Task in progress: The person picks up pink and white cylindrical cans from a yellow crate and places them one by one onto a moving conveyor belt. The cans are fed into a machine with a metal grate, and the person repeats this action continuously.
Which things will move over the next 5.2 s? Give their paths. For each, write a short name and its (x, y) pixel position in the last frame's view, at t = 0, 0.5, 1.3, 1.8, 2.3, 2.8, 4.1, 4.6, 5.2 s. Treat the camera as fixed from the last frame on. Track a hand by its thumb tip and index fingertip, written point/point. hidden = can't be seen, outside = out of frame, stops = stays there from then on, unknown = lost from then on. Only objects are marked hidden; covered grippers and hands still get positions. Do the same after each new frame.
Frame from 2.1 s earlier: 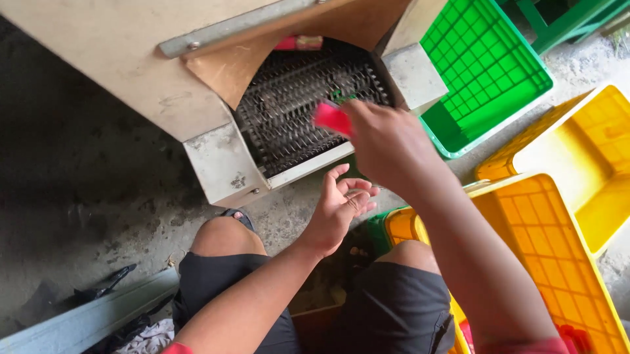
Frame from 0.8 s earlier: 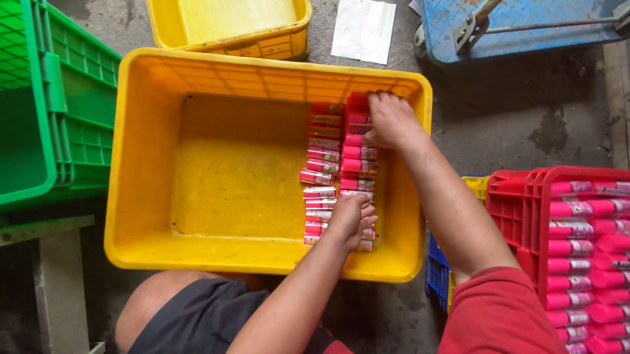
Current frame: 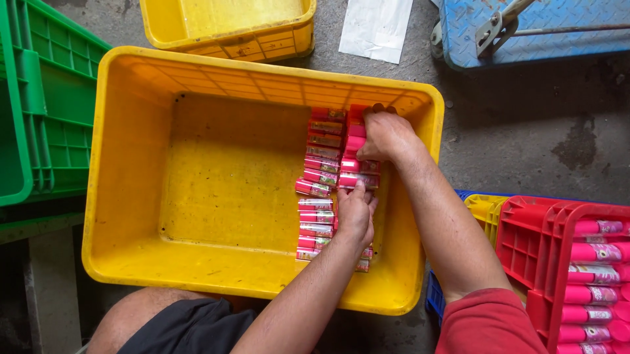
bunch of pink and white cans: (358, 162) (357, 177) outside outside outside outside outside outside outside
left hand: (357, 180)/(345, 180) (360, 185)/(357, 176) outside/(23, 287) outside outside outside outside outside outside
right hand: (354, 159)/(370, 126) (362, 182)/(364, 164) outside outside outside outside outside outside outside

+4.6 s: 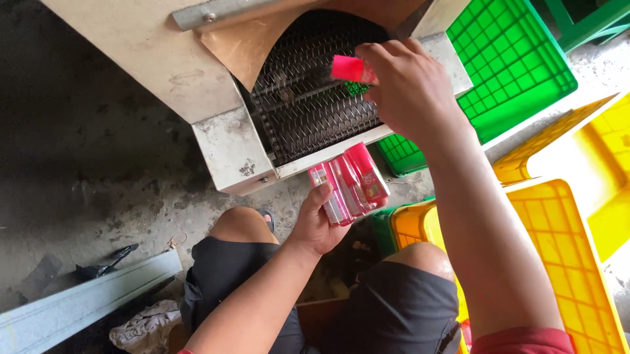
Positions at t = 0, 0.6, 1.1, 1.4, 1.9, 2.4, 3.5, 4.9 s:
bunch of pink and white cans: (348, 184) (335, 184) (340, 190) (338, 187) (334, 187) (336, 188) (332, 189) hidden
pink and white can: (355, 71) (333, 37) hidden hidden hidden hidden hidden hidden
pink and white can: hidden (359, 160) (320, 91) (317, 84) (300, 53) hidden hidden hidden
pink and white can: hidden hidden hidden hidden (354, 160) (323, 94) (301, 38) hidden
pink and white can: hidden hidden hidden hidden hidden hidden (334, 98) (301, 17)
left hand: (327, 189)/(348, 165) (322, 182)/(343, 160) (326, 185)/(349, 165) (320, 181)/(345, 161) (326, 174)/(339, 161) (324, 180)/(339, 159) (331, 177)/(332, 162) (335, 185)/(333, 163)
right hand: (375, 95)/(362, 49) (368, 179)/(354, 143) (336, 93)/(316, 72) (339, 115)/(333, 76) (342, 184)/(340, 136) (345, 94)/(338, 80) (349, 119)/(334, 82) (315, 104)/(308, 98)

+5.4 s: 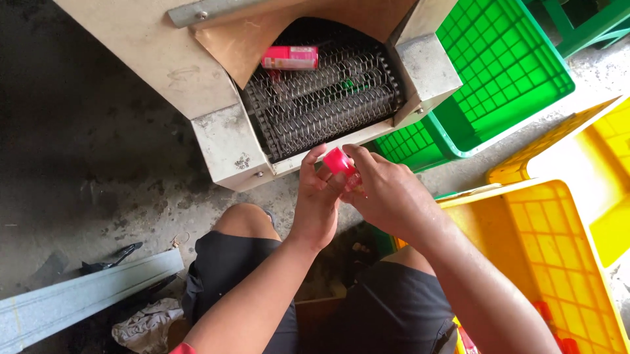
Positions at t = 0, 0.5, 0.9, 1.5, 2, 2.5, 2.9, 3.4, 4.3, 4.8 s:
pink and white can: (342, 167) (339, 167) (310, 99) hidden hidden hidden hidden hidden hidden hidden
bunch of pink and white cans: hidden hidden hidden hidden (466, 343) (466, 343) (467, 339) (466, 335) (493, 334) (568, 298)
left hand: (342, 175)/(325, 147) (341, 172)/(323, 159) (338, 175)/(327, 164) (438, 221)/(437, 200) outside outside/(440, 337) (483, 348)/(459, 329) (473, 333)/(448, 320) (497, 335)/(486, 318) (582, 308)/(574, 274)
right hand: (339, 200)/(343, 146) (354, 187)/(353, 165) (337, 103)/(323, 92) (512, 292)/(513, 275) outside/(517, 348) (475, 335)/(497, 325) (465, 344)/(475, 327) (473, 352)/(477, 337) outside/(500, 339) (559, 323)/(603, 294)

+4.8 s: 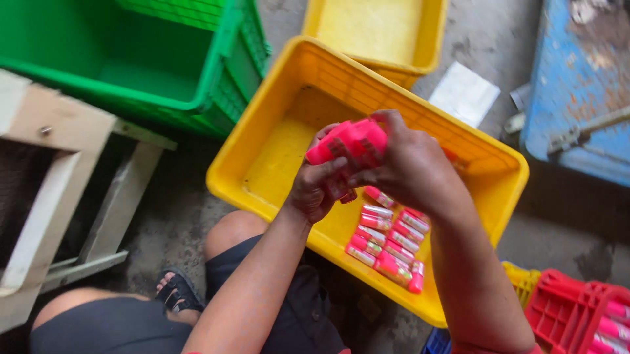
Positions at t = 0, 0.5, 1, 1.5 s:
bunch of pink and white cans: (346, 153) (111, 250) (19, 306) (10, 310)
left hand: (346, 159)/(336, 125) (90, 264)/(109, 216) outside/(3, 280) (14, 339)/(32, 272)
right hand: (349, 187)/(376, 119) (104, 271)/(100, 211) (22, 317)/(17, 260) outside

